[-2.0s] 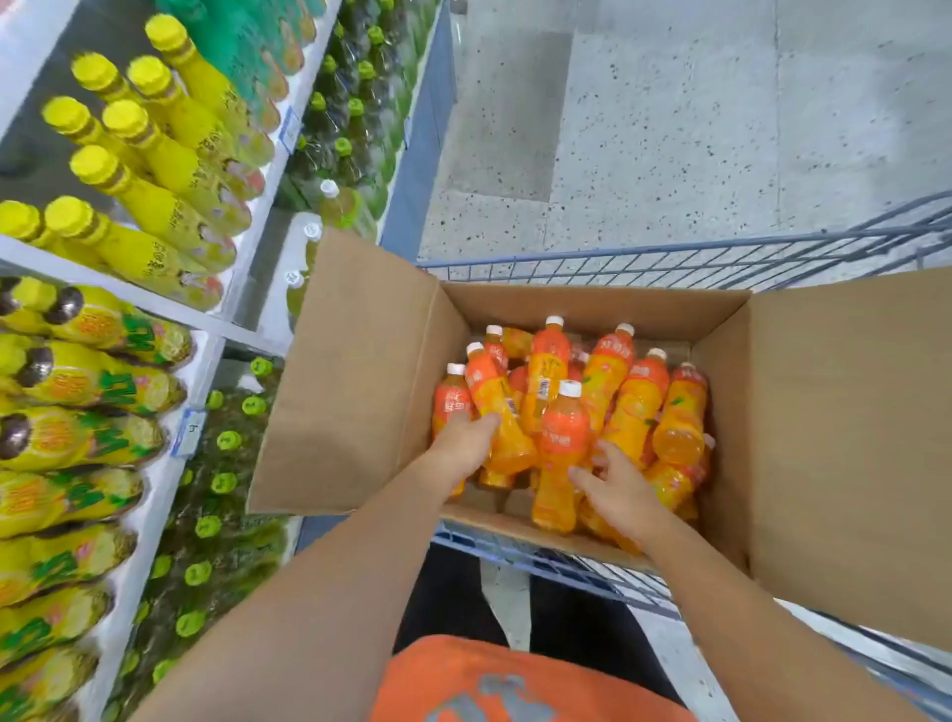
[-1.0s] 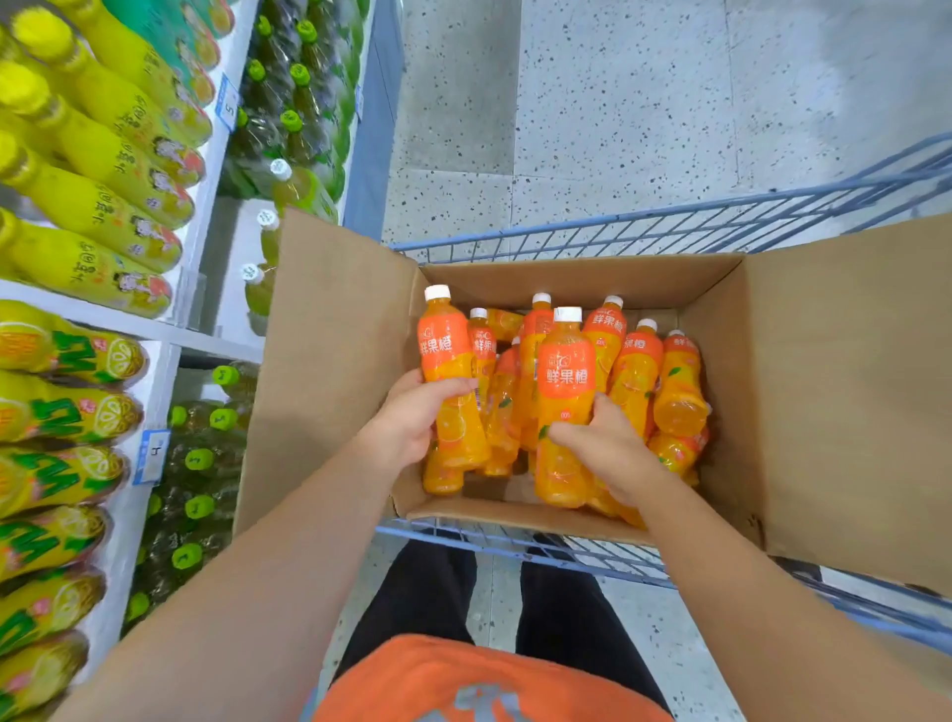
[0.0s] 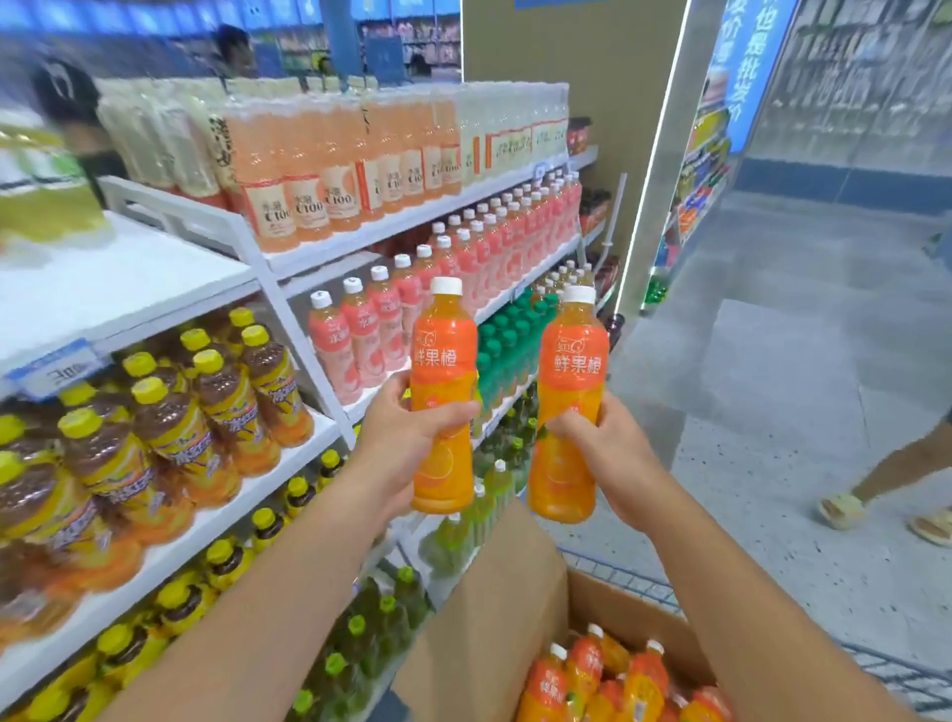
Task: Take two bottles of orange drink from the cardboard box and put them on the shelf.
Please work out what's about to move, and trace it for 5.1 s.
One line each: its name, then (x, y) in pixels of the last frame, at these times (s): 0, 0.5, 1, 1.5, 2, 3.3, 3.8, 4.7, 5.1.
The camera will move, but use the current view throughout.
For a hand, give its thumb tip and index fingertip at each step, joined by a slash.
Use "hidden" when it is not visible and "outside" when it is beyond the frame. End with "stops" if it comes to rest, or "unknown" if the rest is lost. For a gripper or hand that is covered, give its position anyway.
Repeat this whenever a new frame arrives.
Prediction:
orange drink bottle: (443, 396) outside outside hidden outside outside outside outside outside
orange drink bottle: (568, 405) (296, 329) outside outside outside outside outside outside outside
left hand: (483, 408)/(447, 371) (57, 401)/outside outside unknown
right hand: (544, 420)/(549, 399) (236, 364)/(247, 351) outside outside outside outside outside outside outside

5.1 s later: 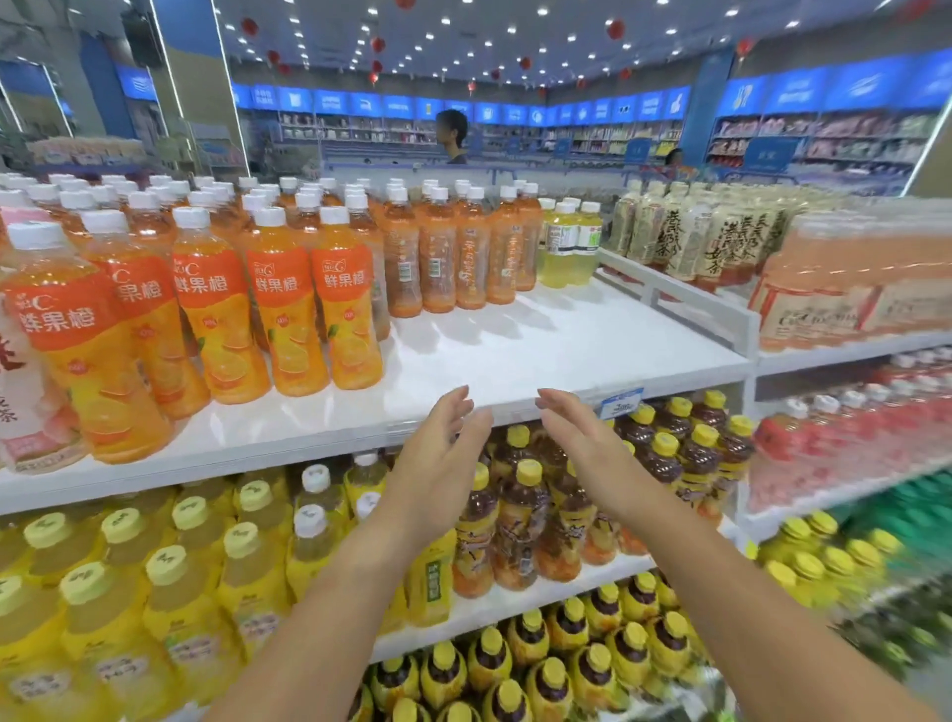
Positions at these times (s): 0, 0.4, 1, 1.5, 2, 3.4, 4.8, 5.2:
orange drink bottle: hidden hidden outside outside outside outside (871, 662) (511, 486)
orange drink bottle: hidden hidden hidden outside outside outside outside (640, 483)
left hand: (494, 411)/(476, 382) (861, 663)/(808, 619) outside outside outside outside (946, 708)/(843, 603) (559, 499)/(506, 457)
right hand: (554, 411)/(549, 389) outside/(916, 639) outside outside outside outside outside (608, 518)/(647, 433)

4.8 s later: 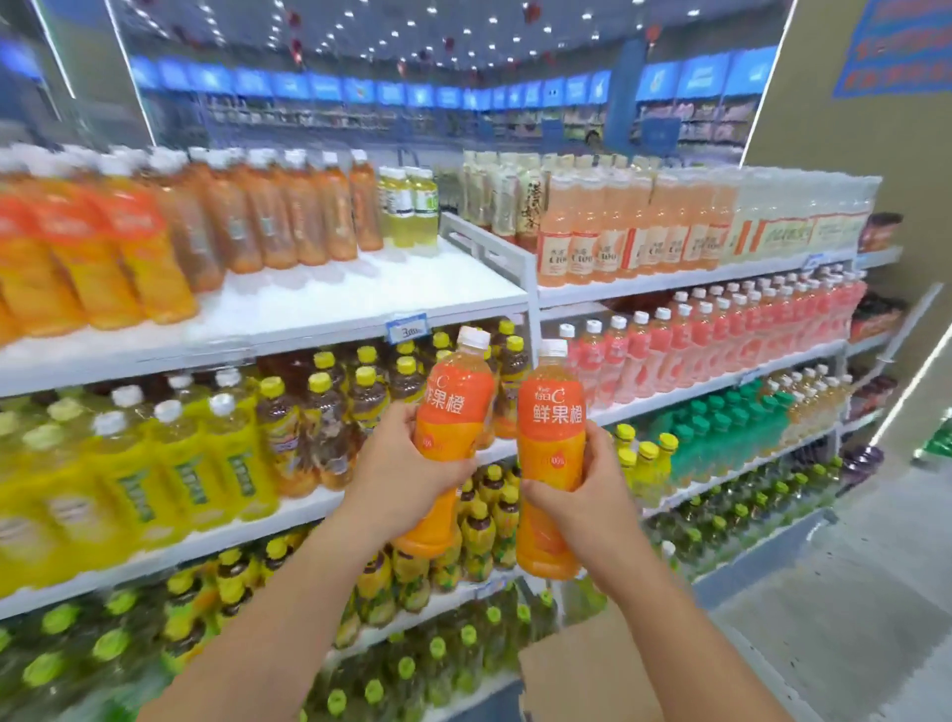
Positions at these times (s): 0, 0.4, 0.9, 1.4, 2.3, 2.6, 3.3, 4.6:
orange drink bottle: (448, 442) (214, 355) (149, 261) (197, 239) (198, 238) (204, 238) (201, 236) (171, 225)
orange drink bottle: (550, 459) (324, 353) (257, 265) (275, 238) (251, 234) (247, 232) (245, 230) (214, 221)
left hand: (476, 458)/(433, 408) (253, 361)/(209, 333) (187, 271)/(148, 247) (231, 243)/(196, 222) (223, 272)/(199, 251) (224, 271)/(193, 252) (224, 270)/(189, 255) (248, 302)/(265, 300)
right hand: (514, 480)/(551, 417) (295, 374)/(334, 316) (240, 286)/(270, 242) (258, 263)/(281, 220) (255, 280)/(261, 262) (252, 277)/(255, 259) (251, 274)/(256, 256) (298, 302)/(310, 302)

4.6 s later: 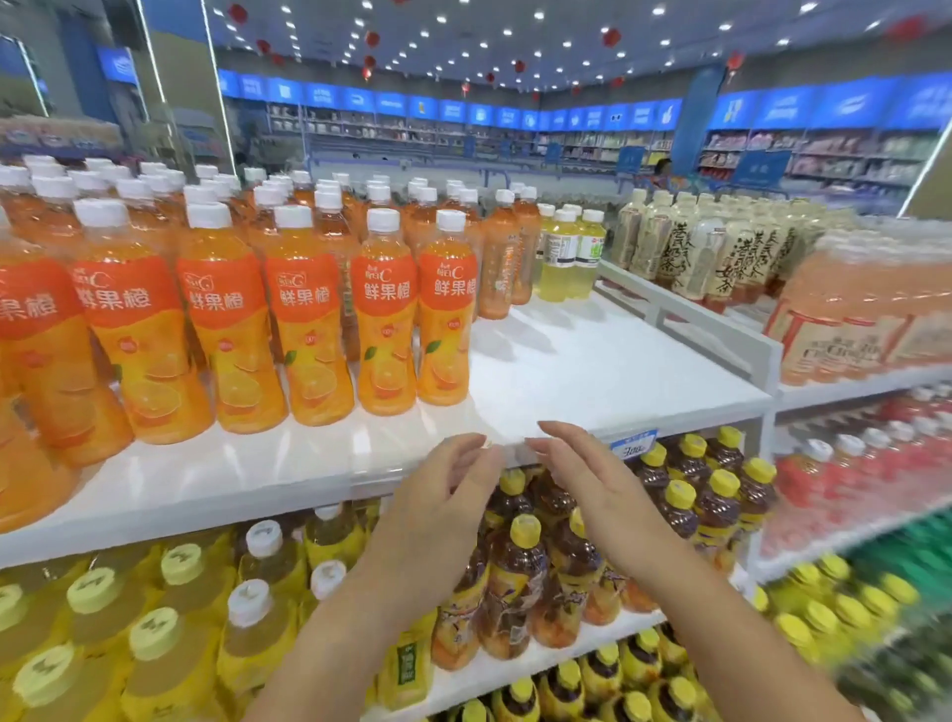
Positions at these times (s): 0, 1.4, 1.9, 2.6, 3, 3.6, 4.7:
left hand: (499, 450)/(501, 432) outside outside outside outside outside outside
right hand: (558, 444)/(541, 424) outside outside outside outside outside outside

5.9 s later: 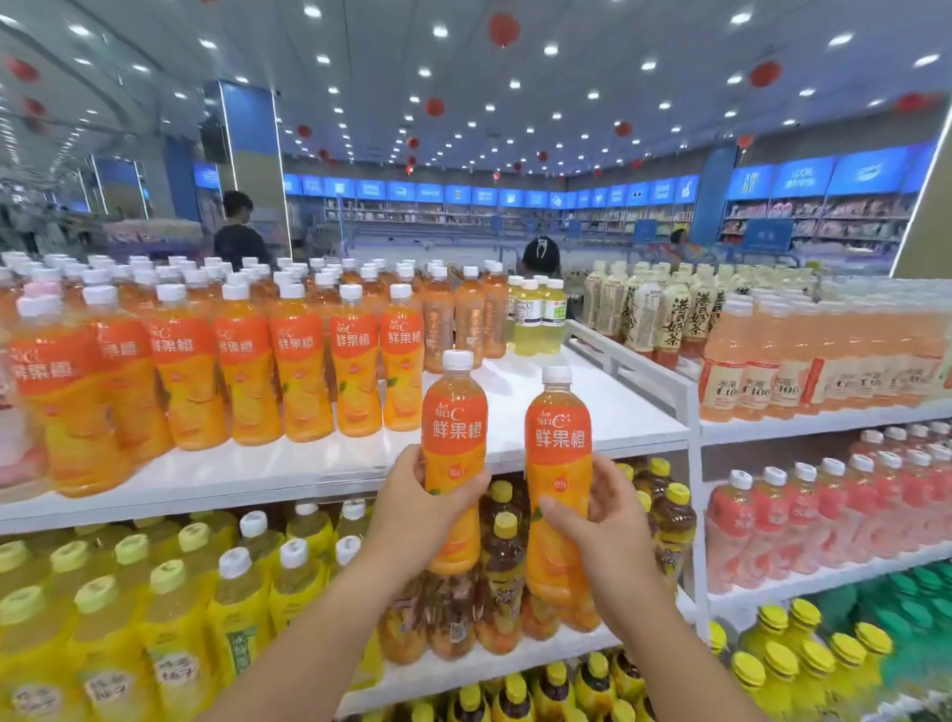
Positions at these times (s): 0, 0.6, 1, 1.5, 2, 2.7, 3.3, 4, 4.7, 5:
orange drink bottle: (454, 462) (473, 349) (473, 341) (475, 341) (472, 342) (470, 338) (470, 336) (476, 332) (483, 342) (483, 342)
orange drink bottle: (558, 482) (523, 369) (513, 357) (514, 358) (510, 356) (501, 353) stops
left hand: (490, 471)/(460, 449) (491, 369)/(469, 354) (486, 364)/(464, 349) (482, 382)/(465, 362) (473, 384)/(459, 364) (468, 380)/(448, 359) (467, 379)/(449, 358) (459, 370)/(451, 361) (483, 393)/(472, 387) (507, 426)/(505, 413)
right hand: (539, 499)/(573, 454) (508, 385)/(530, 353) (498, 375)/(519, 342) (502, 385)/(512, 360) (500, 386)/(506, 366) (494, 382)/(497, 364) (489, 378)/(488, 363) (503, 374)/(501, 370) (534, 388)/(522, 388) (567, 419)/(553, 412)

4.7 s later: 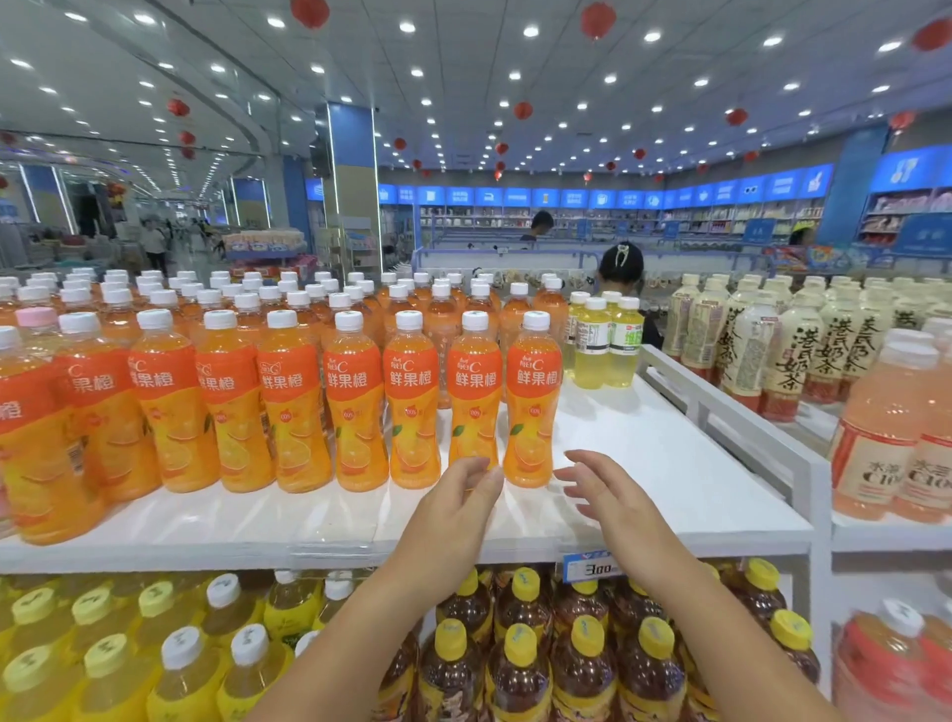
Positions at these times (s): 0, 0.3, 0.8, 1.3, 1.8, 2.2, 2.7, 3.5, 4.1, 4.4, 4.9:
left hand: (498, 468)/(491, 451) (520, 530)/(525, 501) outside unknown
right hand: (573, 464)/(561, 456) (610, 534)/(595, 506) outside unknown

